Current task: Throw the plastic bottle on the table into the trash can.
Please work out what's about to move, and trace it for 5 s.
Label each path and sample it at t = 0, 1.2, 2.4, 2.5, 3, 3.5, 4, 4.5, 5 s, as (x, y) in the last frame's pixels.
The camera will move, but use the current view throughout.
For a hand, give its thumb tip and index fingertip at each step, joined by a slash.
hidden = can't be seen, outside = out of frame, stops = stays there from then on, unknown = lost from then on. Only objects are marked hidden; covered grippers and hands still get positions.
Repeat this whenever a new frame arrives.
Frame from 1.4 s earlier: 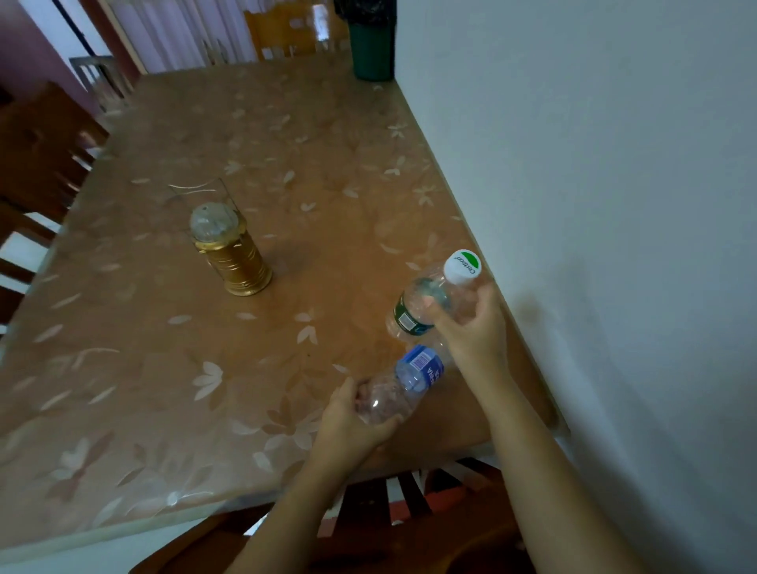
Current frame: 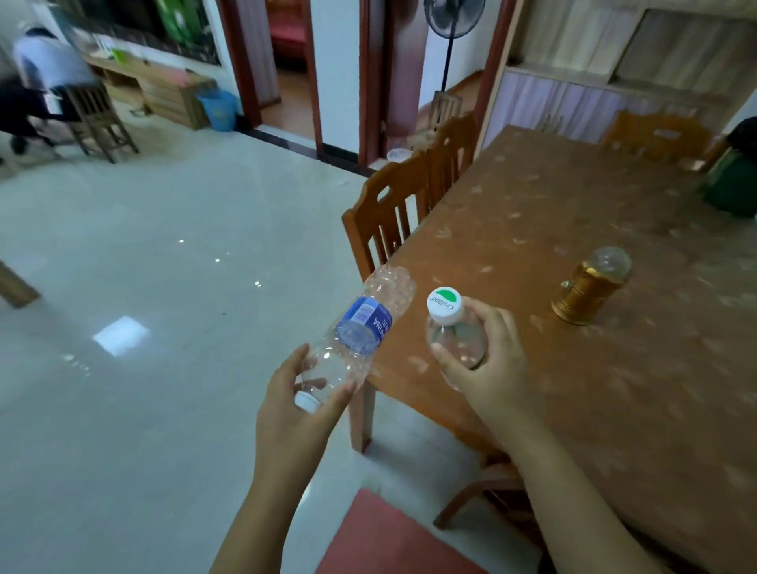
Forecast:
clear plastic bottle with blue label: (357, 335) (132, 187) (259, 71) (276, 70) (330, 55) (381, 50) (449, 39) (500, 36) (553, 43)
clear plastic bottle with green label: (457, 341) (172, 187) (278, 93) (292, 88) (339, 69) (382, 55) (453, 50) (500, 48) (547, 51)
left hand: (352, 383)/(311, 340) (125, 210)/(102, 193) (250, 82)/(249, 69) (266, 80)/(266, 69) (321, 64)/(321, 54) (371, 55)/(373, 50) (441, 44)/(443, 39) (490, 41)/(494, 37) (542, 44)/(552, 46)
right hand: (434, 345)/(458, 298) (167, 188)/(176, 159) (276, 87)/(294, 78) (290, 83)/(306, 73) (338, 63)/(354, 57) (380, 47)/(396, 49) (454, 46)/(466, 39) (502, 44)/(514, 40) (550, 51)/(562, 42)

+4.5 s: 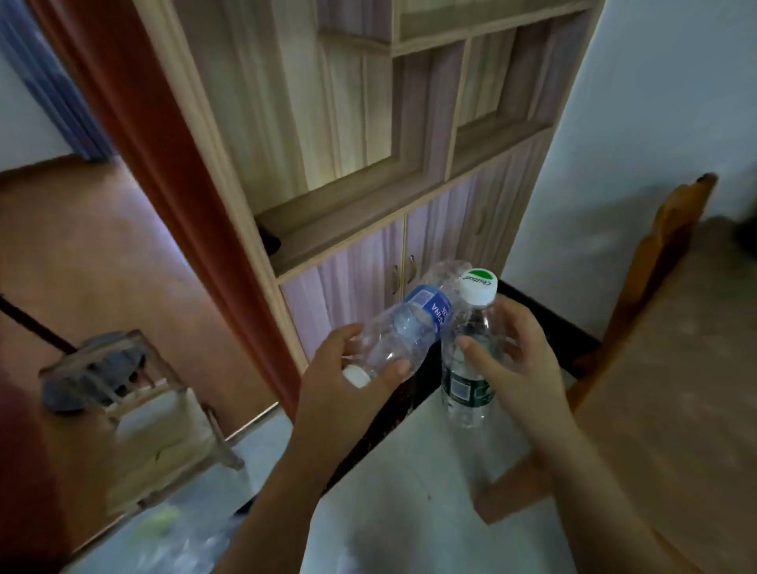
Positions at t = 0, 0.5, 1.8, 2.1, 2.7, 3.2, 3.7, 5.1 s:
clear plastic bottle with blue label: (414, 321) (500, 209) (670, 91) (739, 71) outside outside outside outside
clear plastic bottle with green label: (471, 357) (530, 244) (676, 124) (739, 111) outside outside outside outside
left hand: (406, 364)/(372, 326) (492, 231)/(473, 208) (654, 94)/(644, 91) (716, 83)/(708, 71) outside outside outside outside
right hand: (460, 343)/(482, 299) (524, 235)/(553, 204) (674, 119)/(707, 100) (738, 105)/outside outside outside outside outside

